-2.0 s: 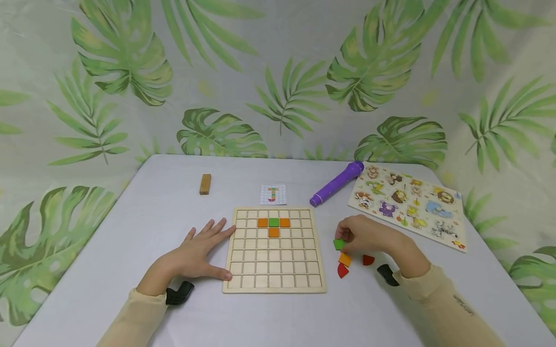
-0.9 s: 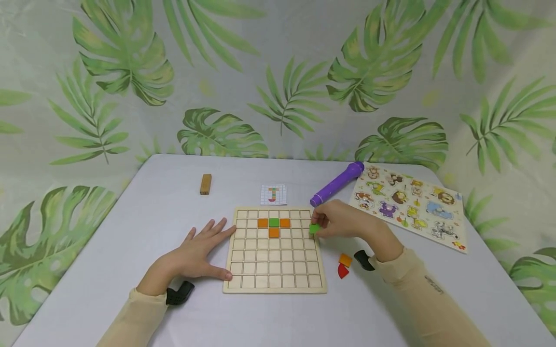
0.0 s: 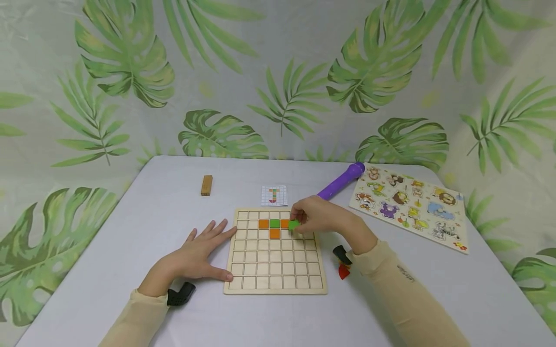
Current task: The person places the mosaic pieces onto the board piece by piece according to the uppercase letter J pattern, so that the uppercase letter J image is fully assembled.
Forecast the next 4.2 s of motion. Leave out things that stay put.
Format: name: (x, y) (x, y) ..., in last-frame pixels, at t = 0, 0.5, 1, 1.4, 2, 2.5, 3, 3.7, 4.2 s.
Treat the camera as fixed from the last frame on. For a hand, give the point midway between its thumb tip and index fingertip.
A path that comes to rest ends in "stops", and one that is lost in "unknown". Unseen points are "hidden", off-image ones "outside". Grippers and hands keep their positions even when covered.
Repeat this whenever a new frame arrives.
green square tile: (294, 225) (289, 226) (282, 229) (278, 238) (275, 242) stops
right hand: (297, 227) (290, 227) (286, 232) (281, 240) (279, 244) stops

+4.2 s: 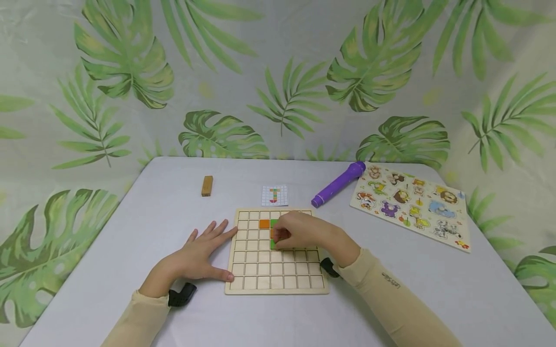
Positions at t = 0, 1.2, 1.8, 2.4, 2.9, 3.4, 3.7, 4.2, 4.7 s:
orange square tile: hidden (347, 260) (347, 260) (347, 260) (345, 260) (341, 256) (340, 254) (339, 253) (328, 248)
right hand: (281, 245) (321, 243) (340, 249) (350, 259) (349, 258) (348, 257) (347, 256) (345, 254) (336, 250)

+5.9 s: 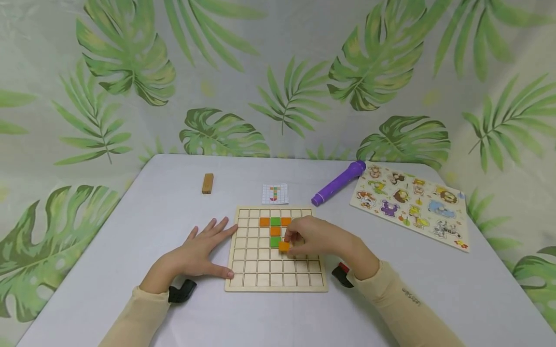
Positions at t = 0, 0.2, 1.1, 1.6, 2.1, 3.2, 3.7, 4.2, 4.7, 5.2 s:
orange square tile: (284, 247) (281, 249) (277, 252) stops
right hand: (292, 249) (289, 251) (285, 253) (282, 253) (283, 254) (282, 253) (283, 253) (293, 250) (321, 253) (339, 264)

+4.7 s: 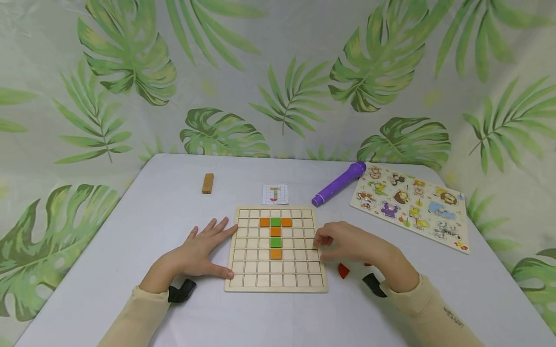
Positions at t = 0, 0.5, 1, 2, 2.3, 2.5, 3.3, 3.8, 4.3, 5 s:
red quarter-circle tile: (343, 271) (343, 271) (343, 267) (347, 267) (346, 265) (346, 265) (329, 250) (300, 251) (281, 260) (276, 266)
right hand: (321, 253) (339, 264) (339, 269) (346, 269) (347, 268) (347, 267) (333, 252) (304, 253) (286, 263) (280, 266)

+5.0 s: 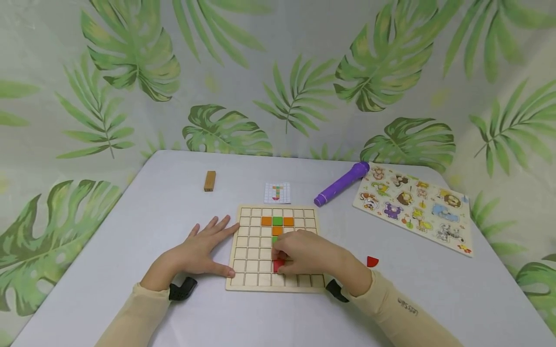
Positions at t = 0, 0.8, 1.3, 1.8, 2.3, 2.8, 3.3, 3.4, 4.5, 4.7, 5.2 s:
red quarter-circle tile: (372, 261) (372, 261) (372, 261) (372, 261) (372, 261) (372, 261) (372, 261) (372, 261) (365, 261) (365, 260) (355, 255)
right hand: (281, 265) (280, 266) (277, 267) (279, 266) (316, 258) (350, 260) (363, 266) (365, 266) (367, 264) (369, 264) (359, 260)

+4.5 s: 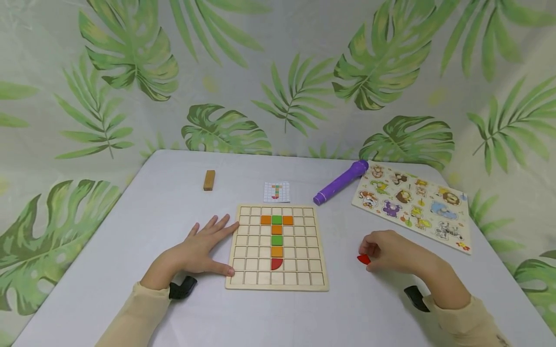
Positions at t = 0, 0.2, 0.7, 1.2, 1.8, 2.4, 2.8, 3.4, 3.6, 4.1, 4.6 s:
red quarter-circle tile: (364, 259) (364, 259) (354, 254) (324, 249) (282, 252) (266, 260) stops
right hand: (366, 262) (368, 262) (358, 258) (330, 252) (289, 256) (274, 263) stops

